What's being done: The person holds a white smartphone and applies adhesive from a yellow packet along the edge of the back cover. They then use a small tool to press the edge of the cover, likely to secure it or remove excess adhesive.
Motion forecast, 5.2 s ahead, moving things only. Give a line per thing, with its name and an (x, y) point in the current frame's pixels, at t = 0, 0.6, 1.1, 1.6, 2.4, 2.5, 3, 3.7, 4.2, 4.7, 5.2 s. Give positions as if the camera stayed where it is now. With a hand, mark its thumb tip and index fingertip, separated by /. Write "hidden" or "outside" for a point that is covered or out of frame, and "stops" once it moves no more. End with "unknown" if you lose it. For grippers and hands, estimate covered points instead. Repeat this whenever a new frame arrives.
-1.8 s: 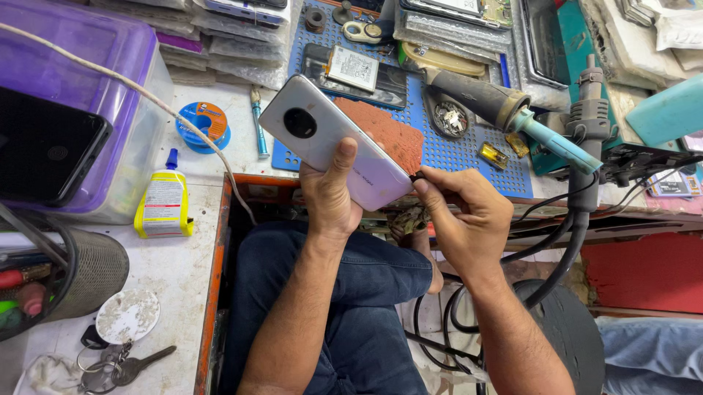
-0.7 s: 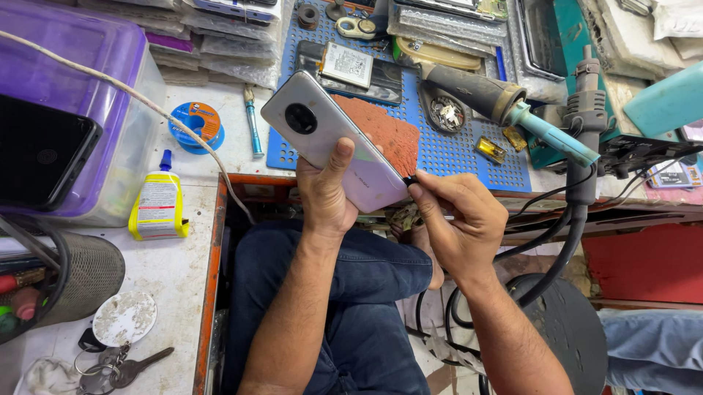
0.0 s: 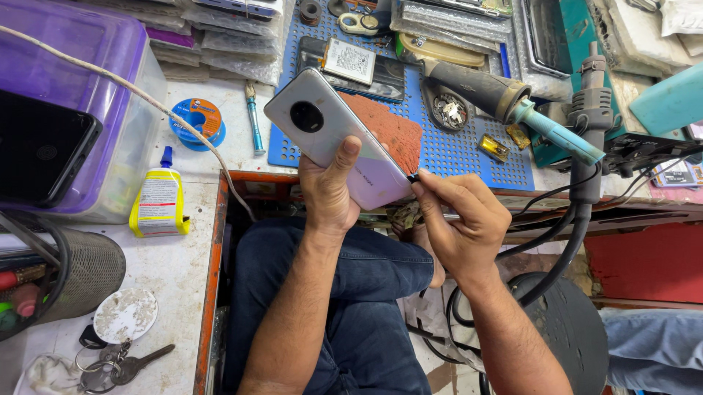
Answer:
left hand: (353, 144)/(349, 128) (360, 143)/(353, 126) (354, 142)/(354, 126) (356, 144)/(355, 128) (365, 144)/(356, 126) (365, 142)/(357, 126) (371, 138)/(365, 124) (364, 142)/(362, 126) (364, 153)/(358, 131) (371, 152)/(368, 136) (373, 149)/(371, 134)
right hand: (419, 187)/(426, 172) (420, 184)/(425, 171) (423, 186)/(430, 171) (418, 197)/(425, 180) (421, 185)/(430, 173) (420, 185)/(429, 173) (419, 189)/(427, 179) (425, 189)/(435, 175) (408, 197)/(417, 182) (408, 186)/(418, 180) (415, 182)/(425, 171)

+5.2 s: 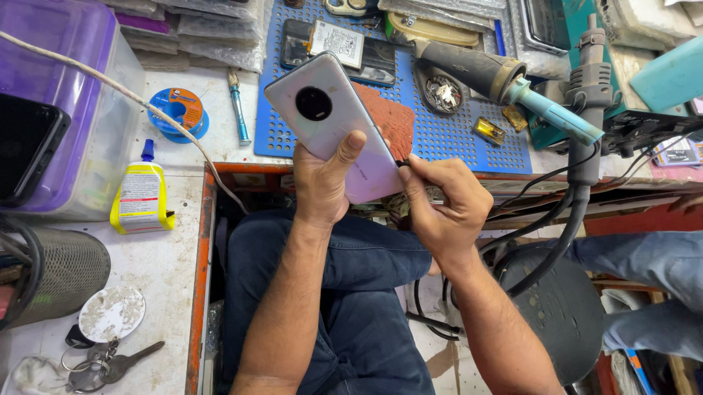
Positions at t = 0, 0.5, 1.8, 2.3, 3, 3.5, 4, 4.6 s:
white iridescent smartphone: (334, 128) (339, 128) (351, 125) (352, 126) (346, 124) (350, 126) (341, 136) (335, 138)
dark razor blade: (402, 162) (406, 160) (407, 171) (409, 175) (411, 180) (412, 180) (411, 185) (365, 216)
left hand: (360, 138)/(359, 122) (366, 134)/(358, 115) (364, 126)/(352, 106) (368, 127)/(355, 104) (365, 126)/(349, 102) (356, 128)/(360, 104) (328, 120)/(356, 95) (325, 123)/(345, 96)
right hand: (406, 171)/(416, 159) (408, 168)/(417, 156) (412, 183)/(413, 165) (416, 187)/(415, 168) (415, 190)/(415, 174) (415, 191)/(412, 174) (418, 191)/(414, 180) (369, 222)/(374, 206)

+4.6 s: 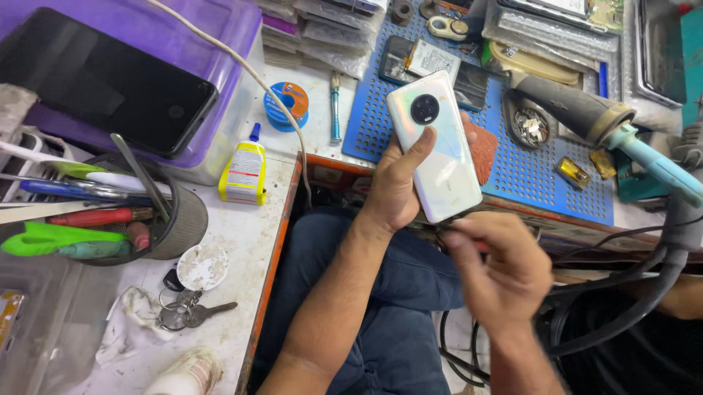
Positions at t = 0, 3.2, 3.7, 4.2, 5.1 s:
dark razor blade: (444, 226) (244, 250) stops
left hand: (433, 131)/(453, 109) (429, 128)/(442, 105) (430, 129)/(440, 104) (429, 129)/(439, 100) (443, 159)/(449, 134)

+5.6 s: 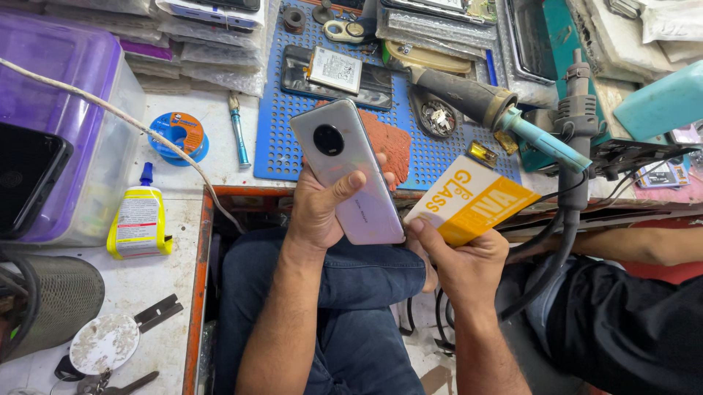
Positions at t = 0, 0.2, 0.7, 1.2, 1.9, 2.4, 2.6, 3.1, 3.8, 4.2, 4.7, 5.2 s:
white iridescent smartphone: (348, 172) (348, 171) (349, 170) (353, 170) (355, 169) (358, 172) (359, 172) (362, 170) stops
yellow and white GLASS packet: (470, 201) (466, 201) (464, 203) (447, 218) (456, 211) (453, 180) (455, 184) (461, 194) (463, 176) (465, 182) (459, 193) (463, 193)
left hand: (361, 176)/(362, 145) (366, 177)/(364, 144) (369, 175)/(369, 142) (376, 174)/(372, 145) (382, 173)/(377, 144) (381, 176)/(375, 143) (382, 176)/(366, 139) (383, 175)/(311, 106) (383, 172)/(306, 111) (388, 172)/(312, 111) (383, 174)/(313, 112) (387, 169)/(310, 115)
right hand: (419, 222)/(427, 211) (416, 222)/(424, 213) (416, 221)/(425, 212) (412, 216)/(423, 211) (414, 213)/(424, 205) (417, 212)/(420, 201) (415, 214)/(419, 202) (415, 218)/(419, 207) (422, 203)/(428, 194) (426, 202)/(433, 193) (419, 214)/(428, 196) (426, 205)/(434, 192)

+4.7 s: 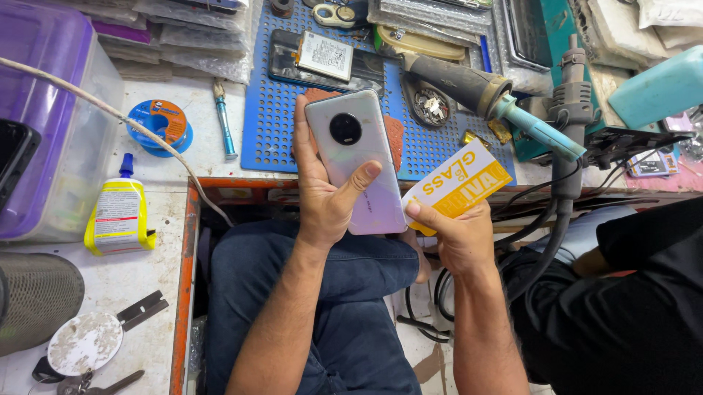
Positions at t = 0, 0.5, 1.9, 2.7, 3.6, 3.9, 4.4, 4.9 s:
white iridescent smartphone: (356, 162) (358, 161) (362, 168) (363, 165) (339, 142) (344, 155) stops
yellow and white GLASS packet: (456, 185) (460, 185) (459, 181) (451, 180) (487, 142) (463, 169) (458, 177) (453, 189)
left hand: (377, 167)/(304, 102) (382, 161)/(301, 105) (385, 171)/(317, 98) (385, 172)/(315, 97) (359, 154)/(288, 90) (361, 156)/(290, 90) (363, 160)/(293, 94) (370, 163)/(294, 96)
right hand: (415, 207)/(424, 189) (421, 198)/(429, 184) (416, 210)/(419, 197) (413, 202)/(415, 191) (438, 184)/(439, 177) (417, 193)/(421, 188) (412, 195)/(419, 186) (409, 195)/(417, 189)

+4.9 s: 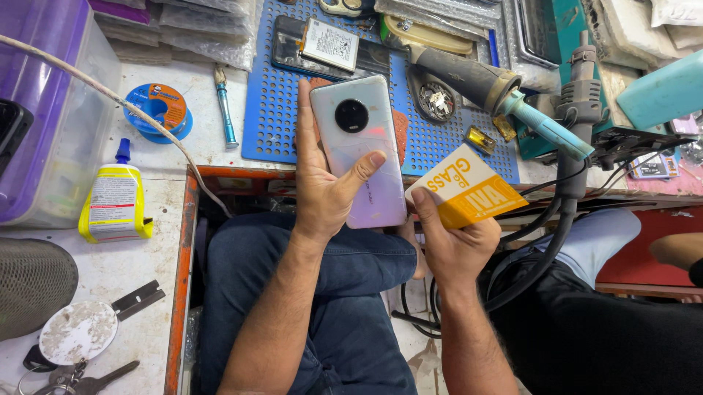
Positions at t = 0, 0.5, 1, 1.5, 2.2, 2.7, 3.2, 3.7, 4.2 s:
yellow and white GLASS packet: (465, 189) (470, 199) (477, 192) (470, 197) (455, 210) (457, 216) (484, 198) (477, 205) (457, 222)

